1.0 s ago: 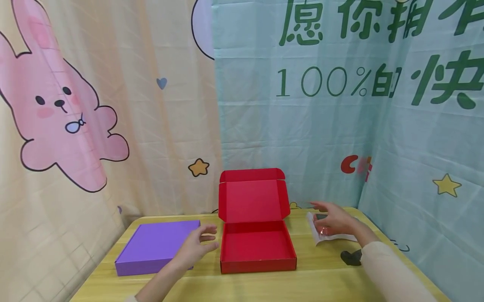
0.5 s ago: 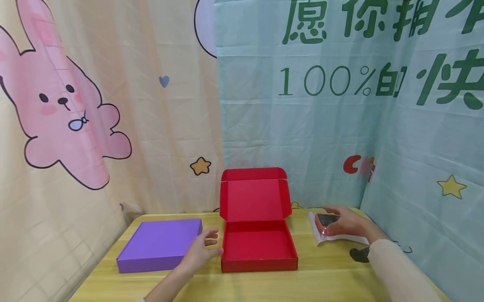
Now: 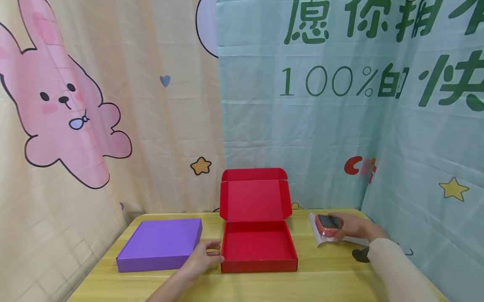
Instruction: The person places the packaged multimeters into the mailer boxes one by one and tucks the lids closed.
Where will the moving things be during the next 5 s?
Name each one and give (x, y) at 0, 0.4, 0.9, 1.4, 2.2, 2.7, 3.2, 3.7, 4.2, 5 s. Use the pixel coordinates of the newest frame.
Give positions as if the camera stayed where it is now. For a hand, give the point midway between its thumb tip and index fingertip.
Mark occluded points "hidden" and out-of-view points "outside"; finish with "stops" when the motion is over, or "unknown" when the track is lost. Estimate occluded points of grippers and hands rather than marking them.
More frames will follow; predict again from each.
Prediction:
orange multimeter in a plastic bag: (334, 228) (334, 228) (334, 230) (334, 230) (330, 225) (324, 221) (319, 219) (312, 222) (299, 225) (274, 230)
right hand: (331, 229) (332, 229) (330, 230) (331, 232) (326, 224) (318, 221) (309, 220) (304, 224) (291, 225) (266, 230)

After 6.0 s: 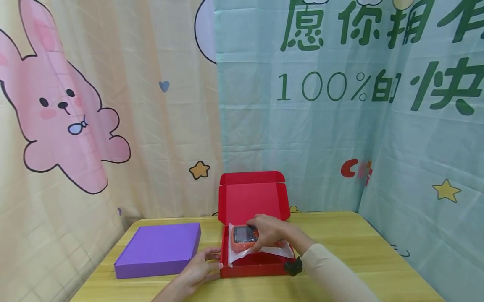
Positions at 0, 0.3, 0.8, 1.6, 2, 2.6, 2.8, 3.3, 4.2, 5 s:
red mailer box: (255, 261) (255, 261) (255, 261) (255, 261) (255, 261) (255, 261) (255, 261) (255, 227) stops
left hand: (219, 260) (220, 260) (220, 260) (219, 259) (219, 254) (214, 214) (211, 206) (217, 204) (224, 207) (226, 214)
right hand: (246, 241) (246, 243) (246, 248) (250, 247) (258, 238) (275, 204) (283, 195) (286, 198) (279, 200) (279, 205)

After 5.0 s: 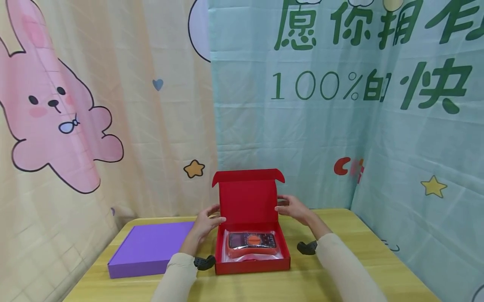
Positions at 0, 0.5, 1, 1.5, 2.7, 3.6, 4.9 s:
red mailer box: (250, 225) (250, 226) (250, 226) (251, 227) (250, 228) (250, 231) (250, 245)
left hand: (221, 212) (221, 216) (220, 218) (221, 223) (215, 225) (210, 229) (213, 250)
right hand: (273, 203) (274, 206) (275, 210) (275, 217) (282, 222) (282, 228) (285, 242)

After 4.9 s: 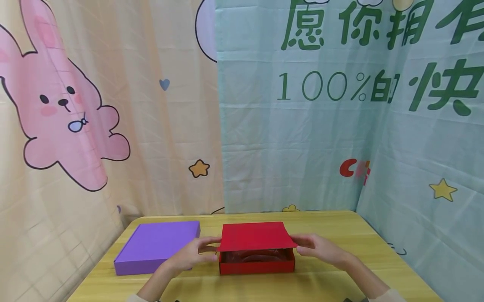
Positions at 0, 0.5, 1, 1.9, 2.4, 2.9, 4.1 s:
left hand: (218, 250) (218, 256) (219, 261) (222, 254) (224, 258) (223, 258) (219, 274)
right hand: (290, 243) (289, 250) (290, 256) (279, 251) (280, 255) (266, 258) unknown

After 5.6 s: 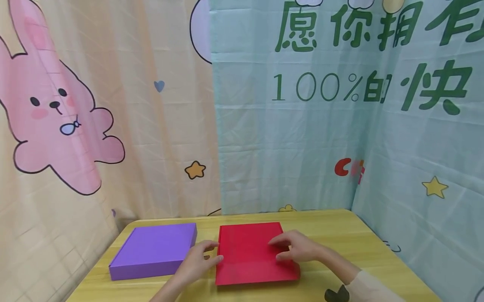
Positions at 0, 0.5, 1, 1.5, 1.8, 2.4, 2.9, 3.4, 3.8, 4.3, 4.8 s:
left hand: (220, 254) (228, 261) (227, 261) (228, 260) (228, 261) (227, 261) (218, 263) (219, 267) (220, 267) (221, 267) (227, 262)
right hand: (270, 254) (287, 255) (290, 271) (289, 273) (289, 274) (282, 253) (281, 263) (281, 265) (281, 266) (281, 267) (284, 262)

